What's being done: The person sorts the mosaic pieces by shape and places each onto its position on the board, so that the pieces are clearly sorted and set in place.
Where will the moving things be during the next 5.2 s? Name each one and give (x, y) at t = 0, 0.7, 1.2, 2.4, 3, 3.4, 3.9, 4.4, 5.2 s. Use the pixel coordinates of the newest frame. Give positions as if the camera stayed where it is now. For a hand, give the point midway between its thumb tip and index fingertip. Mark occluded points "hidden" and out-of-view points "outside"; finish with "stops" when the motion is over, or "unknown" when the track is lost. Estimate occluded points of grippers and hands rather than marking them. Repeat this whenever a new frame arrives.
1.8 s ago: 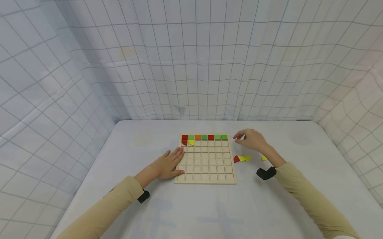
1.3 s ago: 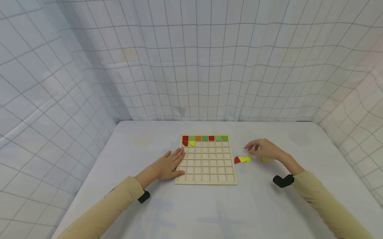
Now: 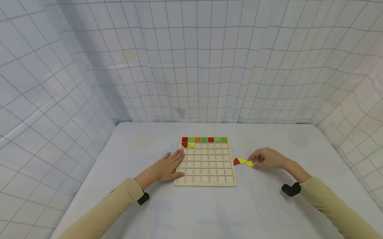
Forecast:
yellow quarter-circle mosaic piece: (250, 163) (250, 163) (247, 160) (221, 150) (212, 148) (204, 145) (200, 145) stops
right hand: (245, 165) (246, 164) (244, 161) (218, 151) (207, 149) (200, 146) (195, 147) stops

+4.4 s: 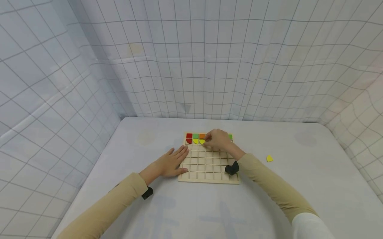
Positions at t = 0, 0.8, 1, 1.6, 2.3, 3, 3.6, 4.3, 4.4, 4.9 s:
right hand: (198, 143) (197, 142) (197, 142) (198, 142) (201, 137) (223, 140) (245, 143) (262, 149) (263, 151) (263, 158)

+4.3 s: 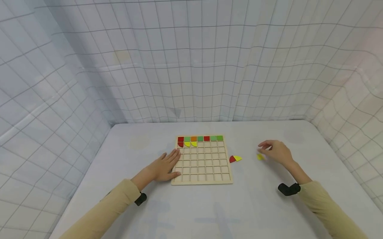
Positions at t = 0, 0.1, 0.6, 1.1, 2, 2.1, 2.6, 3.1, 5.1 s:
yellow quarter-circle mosaic piece: (260, 157) (260, 157) (259, 156) (257, 155) (256, 155) (255, 156) (246, 150) (232, 145) (201, 143)
right hand: (253, 149) (254, 150) (254, 157) (251, 156) (251, 157) (251, 157) (242, 151) (228, 147) (197, 144)

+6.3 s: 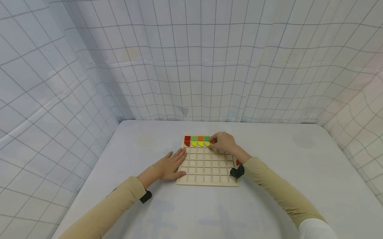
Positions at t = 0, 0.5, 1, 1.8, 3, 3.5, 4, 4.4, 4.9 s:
right hand: (203, 145) (202, 144) (203, 144) (205, 142) (231, 145) (234, 154) (233, 160) stops

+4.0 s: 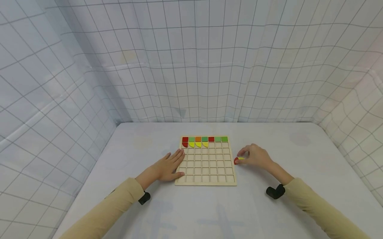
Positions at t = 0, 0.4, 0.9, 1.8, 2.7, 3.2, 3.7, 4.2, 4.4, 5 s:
red quarter-circle mosaic piece: (236, 161) (236, 160) (238, 157) (239, 155) (238, 155) (237, 152) (231, 148) (225, 145) (222, 144) (215, 143)
right hand: (231, 160) (231, 161) (232, 158) (235, 157) (235, 156) (233, 153) (228, 149) (221, 146) (219, 145) (211, 144)

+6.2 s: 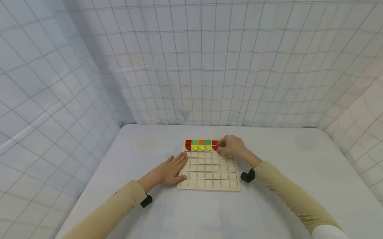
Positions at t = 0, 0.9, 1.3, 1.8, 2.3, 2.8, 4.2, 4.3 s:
right hand: (211, 148) (211, 147) (214, 145) (222, 147) (232, 150) (244, 158) (244, 164) (245, 165)

